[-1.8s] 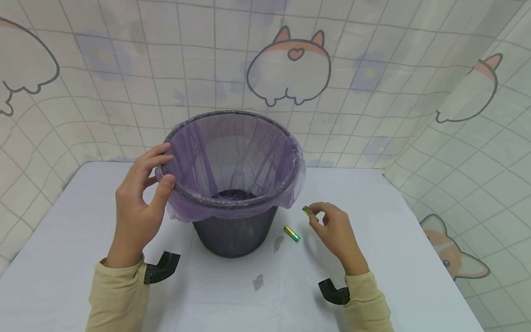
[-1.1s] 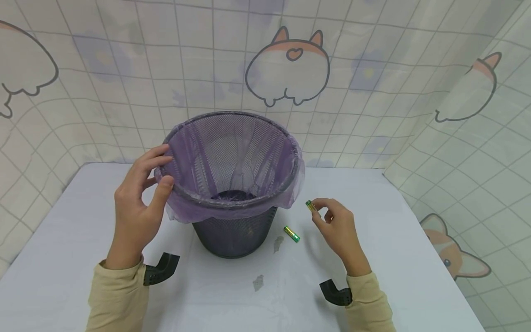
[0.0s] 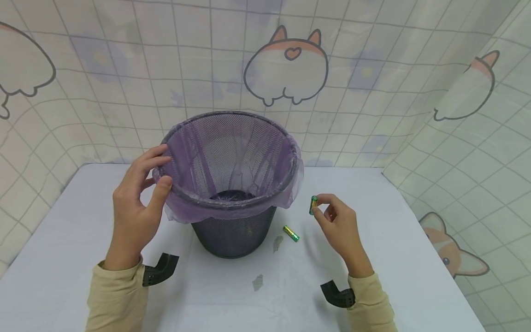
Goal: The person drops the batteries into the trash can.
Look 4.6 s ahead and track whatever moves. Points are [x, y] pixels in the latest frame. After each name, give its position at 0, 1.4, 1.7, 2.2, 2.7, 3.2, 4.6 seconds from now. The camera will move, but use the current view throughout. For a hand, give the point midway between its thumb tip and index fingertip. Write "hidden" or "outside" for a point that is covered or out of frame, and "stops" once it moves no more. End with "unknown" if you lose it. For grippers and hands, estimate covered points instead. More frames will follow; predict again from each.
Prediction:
green and gold battery: [314, 205] [317, 190] [317, 185] [316, 178] [313, 171] [307, 164] hidden
right hand: [312, 203] [316, 189] [316, 184] [315, 177] [313, 171] [307, 164] [292, 166]

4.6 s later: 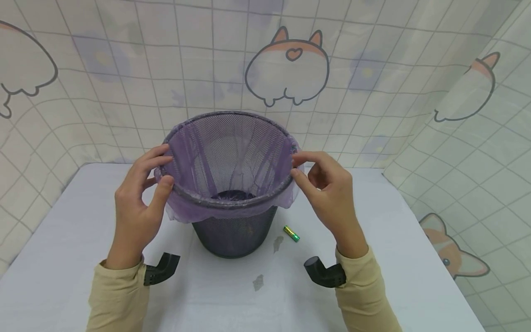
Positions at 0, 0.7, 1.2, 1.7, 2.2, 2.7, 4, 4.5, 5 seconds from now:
right hand: [293, 166] [303, 172] [306, 177] [308, 184] [309, 193] [311, 200] [304, 207] [303, 210] [299, 213]

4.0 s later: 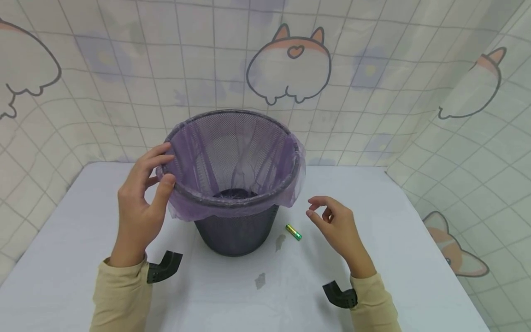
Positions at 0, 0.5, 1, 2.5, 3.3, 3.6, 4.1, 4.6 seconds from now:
green and gold battery: [294, 232] [294, 232] [294, 232] [293, 232] [293, 231] [294, 231] [297, 227] [301, 223]
right hand: [306, 206] [305, 208] [301, 212] [293, 225] [291, 230] [292, 230] [295, 227] [298, 222]

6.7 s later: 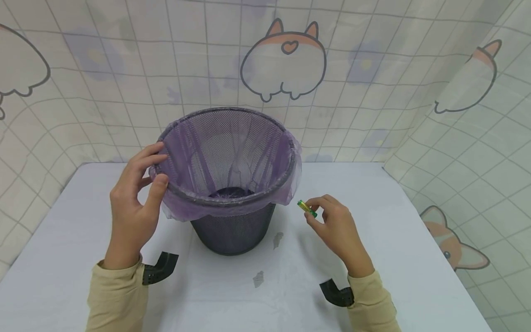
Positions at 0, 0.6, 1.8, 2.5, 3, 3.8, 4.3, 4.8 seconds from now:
green and gold battery: [307, 208] [309, 204] [310, 197] [310, 189] [309, 183] [304, 164] [296, 161] [289, 161]
right hand: [304, 209] [306, 205] [310, 200] [310, 191] [309, 186] [304, 169] [295, 164] [292, 161]

